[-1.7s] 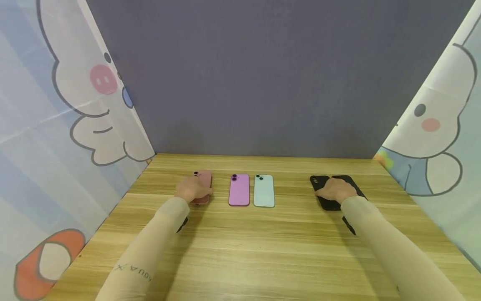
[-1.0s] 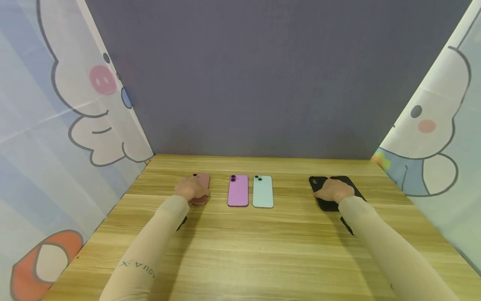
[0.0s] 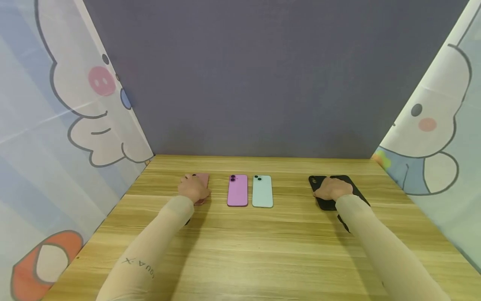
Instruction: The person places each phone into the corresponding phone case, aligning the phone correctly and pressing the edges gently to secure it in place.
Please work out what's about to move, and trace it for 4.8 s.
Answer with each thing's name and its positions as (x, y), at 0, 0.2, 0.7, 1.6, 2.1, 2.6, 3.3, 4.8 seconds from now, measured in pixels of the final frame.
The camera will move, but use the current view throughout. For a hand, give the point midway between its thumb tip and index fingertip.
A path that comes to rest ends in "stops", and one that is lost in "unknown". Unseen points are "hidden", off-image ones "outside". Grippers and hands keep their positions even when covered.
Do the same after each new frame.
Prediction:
purple phone: (238, 190) (238, 190) (238, 190) (238, 190) (239, 190) (239, 189) (240, 188) (246, 184)
black phone case: (323, 193) (323, 193) (323, 193) (323, 193) (324, 193) (323, 193) (319, 193) (285, 187)
right hand: (324, 194) (324, 196) (325, 196) (326, 195) (325, 193) (324, 194) (320, 193) (287, 192)

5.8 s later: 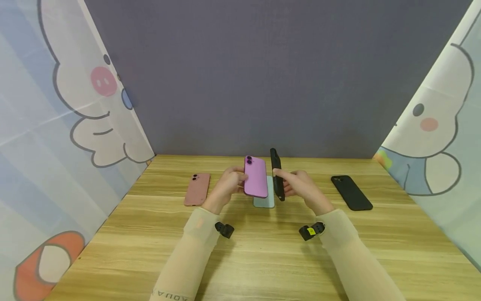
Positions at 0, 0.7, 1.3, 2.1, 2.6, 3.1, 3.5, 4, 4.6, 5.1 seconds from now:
purple phone: (256, 176) (259, 174) (261, 173) (260, 174) (261, 174) (262, 174) stops
black phone case: (277, 174) (274, 171) (271, 168) (269, 171) stops
left hand: (247, 175) (249, 172) (252, 171) (252, 172) (253, 172) stops
right hand: (279, 176) (274, 175) stops

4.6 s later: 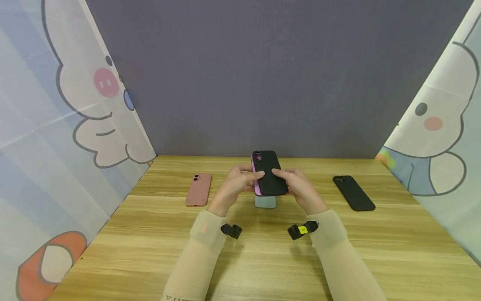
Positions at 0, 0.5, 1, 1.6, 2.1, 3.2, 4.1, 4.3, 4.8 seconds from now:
purple phone: (266, 174) (266, 174) (266, 173) (261, 171) (259, 169) (264, 173) (266, 180) (268, 182) (268, 185)
black phone case: (270, 173) (268, 174) (266, 173) (262, 171) (259, 169) (264, 173) (266, 180) (268, 182) (268, 185)
left hand: (261, 172) (258, 172) (257, 171) (251, 167) (248, 165) (256, 171) (264, 177) (265, 180) (266, 182)
right hand: (272, 174) (272, 176) (271, 177) (269, 185) (269, 190) (269, 180) (275, 174) (279, 170) (282, 170)

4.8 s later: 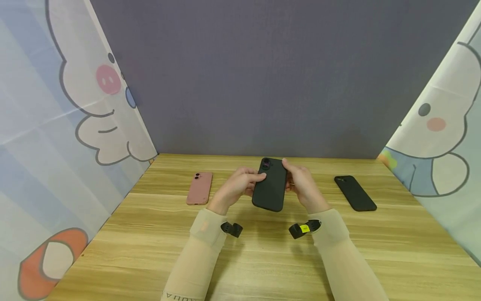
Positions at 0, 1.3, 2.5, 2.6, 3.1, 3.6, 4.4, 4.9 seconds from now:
purple phone: (270, 184) (267, 184) (264, 179) (264, 180) (260, 184) (260, 185) (257, 174) (255, 178)
black phone case: (270, 184) (267, 184) (264, 179) (264, 180) (260, 184) (260, 185) (257, 174) (255, 178)
left hand: (268, 181) (264, 178) (252, 163) (249, 162) (249, 163) (248, 164) (237, 159) (240, 157)
right hand: (284, 169) (281, 167) (272, 178) (270, 180) (265, 183) (265, 183) (268, 189) (270, 189)

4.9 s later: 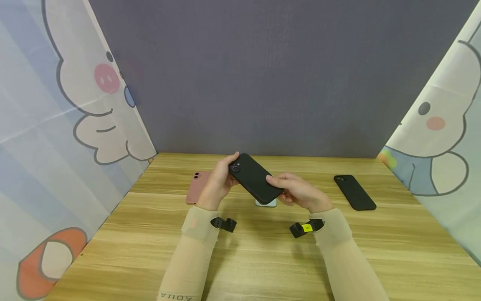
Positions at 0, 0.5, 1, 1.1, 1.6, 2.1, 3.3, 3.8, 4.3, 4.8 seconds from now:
purple phone: (255, 178) (254, 171) (254, 165) (255, 164) (256, 162) (257, 163) (258, 164) (258, 165) (258, 168) (260, 175)
black phone case: (255, 178) (254, 171) (254, 164) (255, 164) (256, 162) (257, 162) (258, 164) (258, 165) (258, 168) (260, 175)
right hand: (270, 189) (273, 177) (275, 177) (276, 175) (279, 171) (279, 172) (280, 162) (282, 164) (283, 166) (272, 171)

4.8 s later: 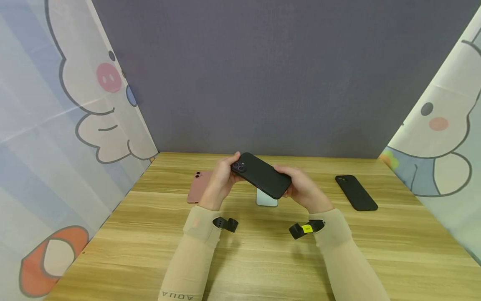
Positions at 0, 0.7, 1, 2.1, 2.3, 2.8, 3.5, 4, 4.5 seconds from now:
purple phone: (261, 175) (264, 164) (263, 165) (258, 174) (257, 177) (254, 181) (240, 187) (233, 187) (226, 185)
black phone case: (261, 175) (264, 164) (263, 165) (258, 174) (257, 177) (254, 181) (240, 187) (233, 187) (226, 185)
left hand: (242, 157) (260, 165) (258, 165) (268, 180) (265, 183) (259, 192) (245, 200) (238, 198) (231, 195)
right hand: (273, 171) (277, 166) (273, 167) (268, 179) (267, 181) (265, 187) (288, 194) (310, 193) (342, 191)

